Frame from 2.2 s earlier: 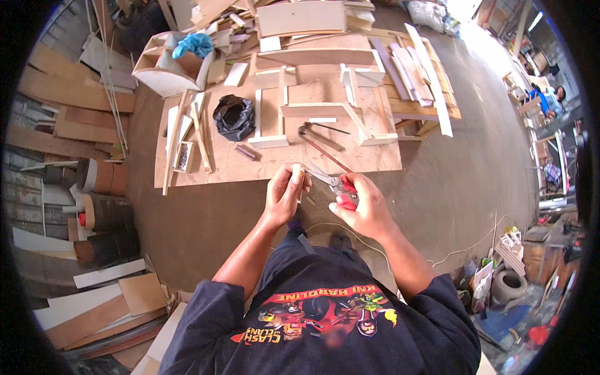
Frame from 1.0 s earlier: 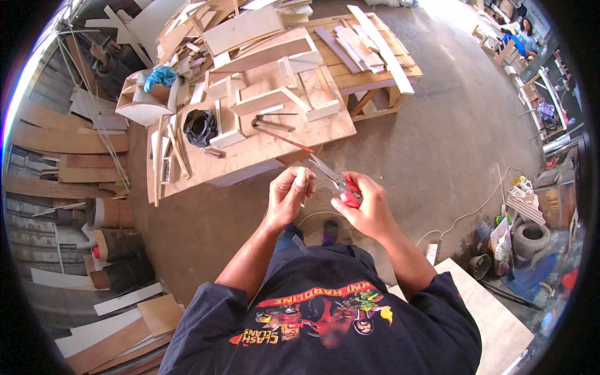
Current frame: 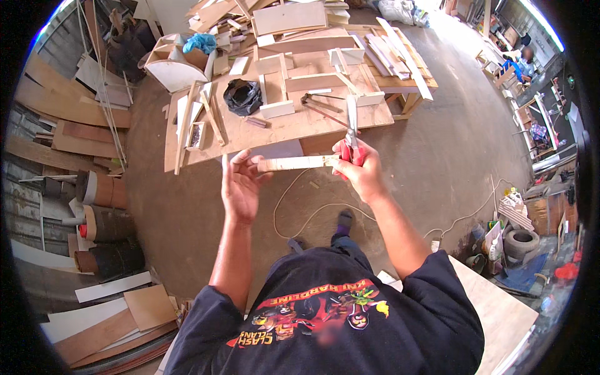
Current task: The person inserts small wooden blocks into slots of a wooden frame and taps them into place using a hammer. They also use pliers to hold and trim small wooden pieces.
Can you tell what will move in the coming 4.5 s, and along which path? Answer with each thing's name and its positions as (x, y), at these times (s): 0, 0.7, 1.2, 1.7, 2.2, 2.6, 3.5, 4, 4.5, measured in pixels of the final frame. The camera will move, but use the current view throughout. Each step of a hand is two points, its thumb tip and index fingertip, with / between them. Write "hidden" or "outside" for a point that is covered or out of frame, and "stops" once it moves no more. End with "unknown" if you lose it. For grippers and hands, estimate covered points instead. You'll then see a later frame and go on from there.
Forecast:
red-handled metal snips: (352, 139) (319, 157) (336, 175) (334, 176) (332, 176) (350, 172) (334, 203) (338, 202) (341, 203)
short thin wooden strip: (296, 163) (296, 172) (317, 184) (317, 188) (313, 187) (308, 194) stops
left hand: (231, 159)/(254, 151) (303, 185)/(298, 186) (316, 195)/(310, 196) (313, 199)/(310, 197) (311, 197)/(305, 199) (311, 201)/(313, 196) (301, 192)/(311, 184) (304, 196)/(310, 184) (305, 196)/(311, 189)
right hand: (335, 160)/(336, 151) (309, 159)/(314, 165) (325, 173)/(328, 179) (324, 176)/(326, 184) (321, 177)/(324, 182) (335, 176)/(338, 174) (345, 206)/(349, 191) (351, 209)/(357, 191) (352, 205)/(359, 195)

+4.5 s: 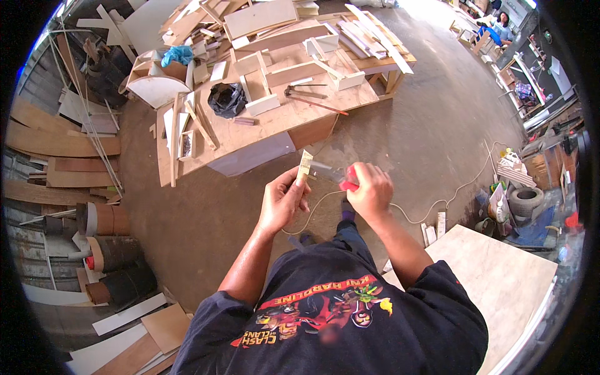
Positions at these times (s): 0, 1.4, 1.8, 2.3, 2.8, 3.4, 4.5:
red-handled metal snips: (340, 177) (295, 157) (242, 141) (224, 134) (224, 134) (227, 144) (186, 143)
short thin wooden strip: (302, 174) (252, 181) (232, 170) (209, 143) (208, 136) (185, 157) (165, 146)
small purple-brown sanding block: (245, 121) (245, 121) (245, 121) (253, 130) (241, 120) (235, 118) (235, 118)
left hand: (302, 178)/(308, 171) (245, 167)/(257, 164) (227, 157)/(234, 159) (205, 133)/(213, 132) (205, 120)/(218, 122) (180, 143)/(192, 142) (163, 140)/(173, 140)
right hand: (351, 181)/(357, 169) (299, 172)/(309, 161) (242, 155)/(253, 141) (244, 140)/(248, 131) (238, 124)/(245, 118) (224, 159)/(241, 138) (191, 164)/(196, 143)

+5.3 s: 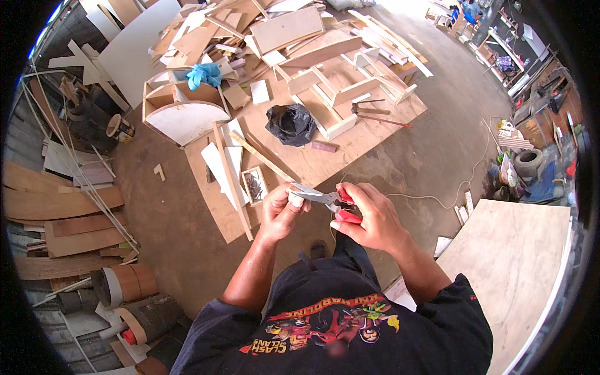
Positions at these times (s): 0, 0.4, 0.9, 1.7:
red-handled metal snips: (332, 202) (336, 205) (337, 196) (312, 161)
left hand: (300, 198)/(306, 199) (305, 201)/(308, 203) (308, 192)/(313, 194) (286, 181)/(295, 179)
right hand: (334, 223)/(345, 190) (336, 227)/(346, 193) (339, 215)/(345, 191) (322, 161)/(324, 150)

